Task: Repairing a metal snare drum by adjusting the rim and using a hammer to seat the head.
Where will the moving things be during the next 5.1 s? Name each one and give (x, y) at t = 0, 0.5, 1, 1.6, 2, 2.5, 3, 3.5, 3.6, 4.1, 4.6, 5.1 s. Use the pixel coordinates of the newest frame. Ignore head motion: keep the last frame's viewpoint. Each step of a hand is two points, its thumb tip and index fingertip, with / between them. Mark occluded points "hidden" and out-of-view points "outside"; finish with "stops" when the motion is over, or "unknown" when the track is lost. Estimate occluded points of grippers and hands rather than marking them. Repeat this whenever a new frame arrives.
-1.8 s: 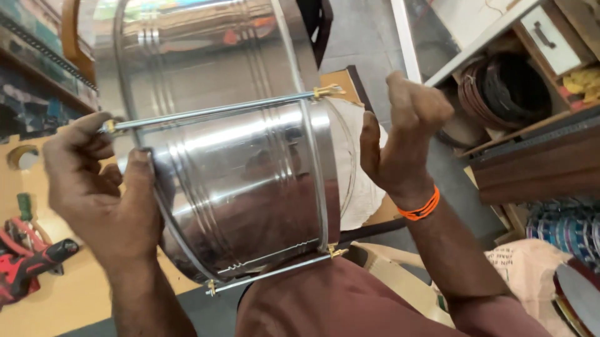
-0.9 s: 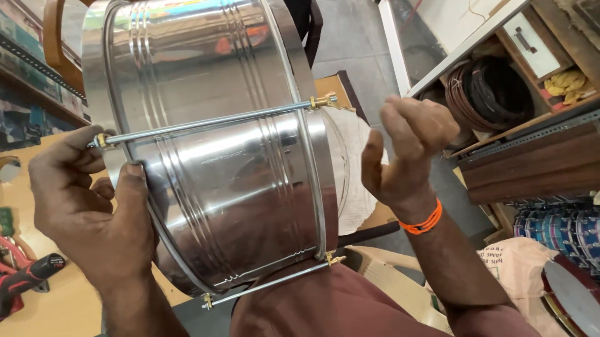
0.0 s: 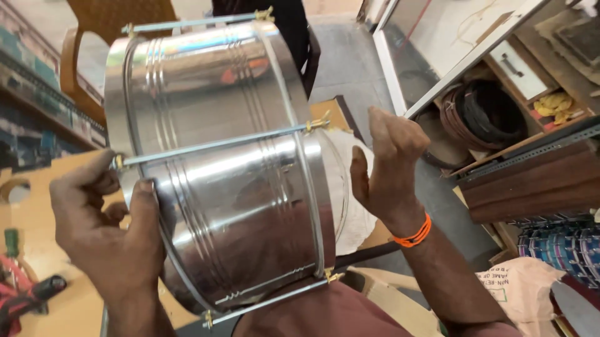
metal snare drum: (223, 164) (231, 162) (254, 145) (241, 112) (222, 128) (213, 137) (216, 109) (231, 91) (234, 93) (218, 106) (225, 104) (231, 94)
left hand: (144, 181)/(103, 158) (176, 186)/(173, 196) (256, 199)/(254, 211) (258, 136)/(249, 113) (253, 135)/(250, 114) (236, 139)/(243, 129) (233, 140)/(224, 146) (232, 141)/(225, 150) (234, 146)/(223, 154) (180, 109)/(162, 104) (232, 149)/(237, 137) (242, 136)/(239, 138)
right hand: (353, 150)/(355, 123) (351, 124)/(349, 96) (330, 58)/(321, 44) (306, 162)/(325, 139) (293, 162)/(295, 147) (286, 168)/(288, 165) (267, 154)/(275, 159) (274, 154)/(271, 164) (275, 156)/(270, 166) (299, 219)/(327, 191) (309, 196)/(309, 180) (280, 163)/(275, 161)

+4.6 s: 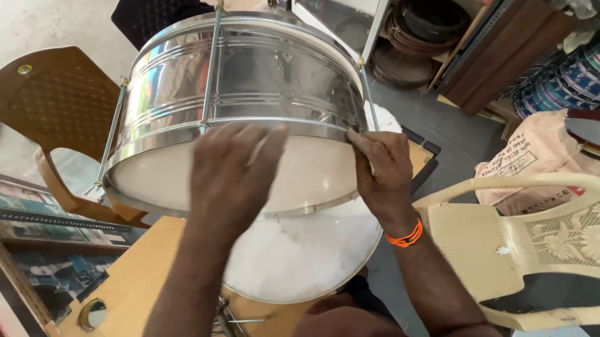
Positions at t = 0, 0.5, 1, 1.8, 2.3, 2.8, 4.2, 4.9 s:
metal snare drum: (239, 112) (239, 101) (232, 114) (275, 128) (316, 165) (306, 172) (315, 174) (296, 180)
left hand: (269, 147)/(269, 132) (270, 131)/(270, 133) (241, 140)/(245, 131) (227, 164)/(198, 168) (233, 186)/(228, 167) (248, 226)/(262, 240) (271, 236)/(239, 232) (273, 244)/(242, 246)
right hand: (353, 150)/(347, 134) (313, 136)/(311, 135) (373, 84)/(360, 74) (294, 37)/(314, 48) (388, 156)/(375, 148) (392, 194)/(390, 184) (390, 109)/(378, 97) (368, 93)/(361, 92)

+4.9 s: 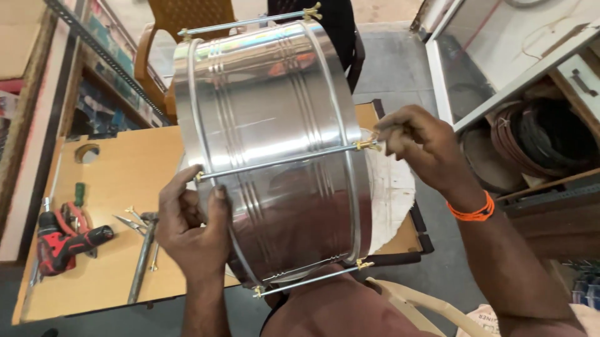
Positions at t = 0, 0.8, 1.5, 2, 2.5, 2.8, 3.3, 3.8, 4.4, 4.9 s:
metal snare drum: (274, 154) (262, 152) (288, 140) (287, 139) (284, 141) (283, 147) (283, 148) (282, 159) (281, 155) (282, 181)
left hand: (219, 188)/(193, 168) (196, 210)/(206, 223) (413, 88)/(370, 94) (403, 86)/(366, 96) (408, 59)/(381, 68) (404, 65)/(385, 63) (407, 74)/(389, 67) (174, 198)/(159, 184) (219, 213)/(218, 207) (243, 222)/(226, 221)
right hand: (383, 134)/(381, 132) (360, 165)/(360, 188) (370, 172)/(379, 175) (367, 164)/(381, 165) (374, 121)/(377, 130) (389, 139)/(384, 129) (383, 140)/(377, 139) (380, 146)/(380, 134) (373, 106)/(376, 127) (372, 129)/(377, 150)

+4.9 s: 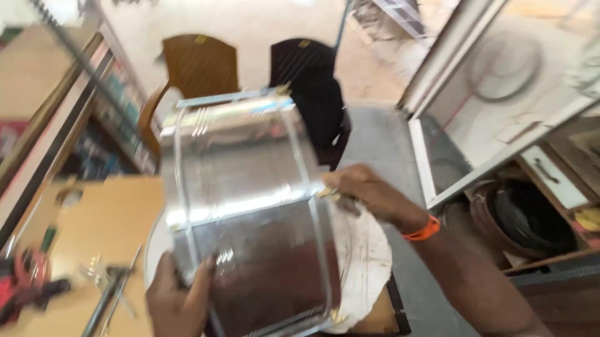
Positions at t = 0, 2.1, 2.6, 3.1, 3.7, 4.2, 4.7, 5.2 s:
metal snare drum: (251, 215) hidden hidden (283, 176) (283, 176) (253, 180) (261, 174) (264, 177)
ball-peen hammer: (103, 304) (103, 304) (140, 275) (117, 268) (386, 231) (397, 205) (389, 156) (406, 200)
left hand: (209, 254)/(191, 252) (162, 253)/(169, 257) (138, 297)/(120, 294) (124, 285)/(130, 285) (315, 282)/(294, 252) (194, 224)/(201, 248) (196, 223)/(215, 250) (196, 224)/(211, 255)

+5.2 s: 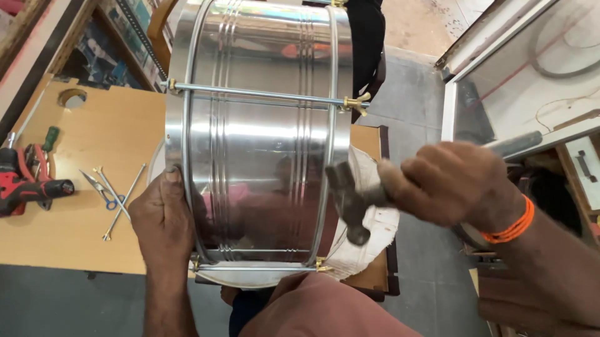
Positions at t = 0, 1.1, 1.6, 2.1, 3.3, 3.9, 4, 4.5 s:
metal snare drum: (258, 131) (270, 135) (270, 135) (270, 135) (275, 147) (255, 143) (251, 141) (258, 151)
ball-peen hammer: (408, 185) (394, 216) (150, 241) (101, 230) (86, 229) stops
left hand: (172, 169)/(187, 204) (177, 209)/(180, 213) (184, 309)/(209, 286) (103, 256)/(103, 271) (201, 163)/(202, 171) (194, 162)/(187, 188) (192, 163)/(192, 182) (194, 177)/(194, 195)
right hand: (377, 184)/(393, 154) (399, 237)/(391, 223) (168, 297)/(141, 245) unknown

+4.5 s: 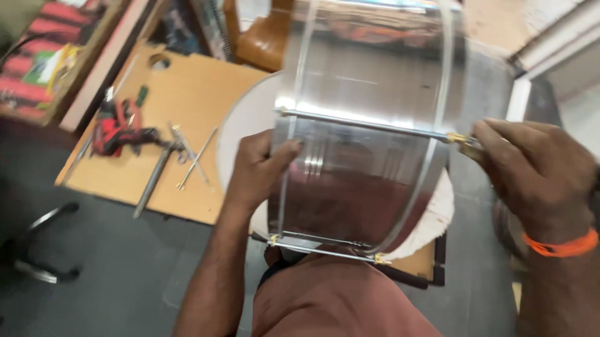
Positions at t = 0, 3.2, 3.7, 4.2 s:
left hand: (295, 142)/(288, 159) (320, 154)/(321, 155) (246, 166)/(257, 160) (194, 233)/(200, 238)

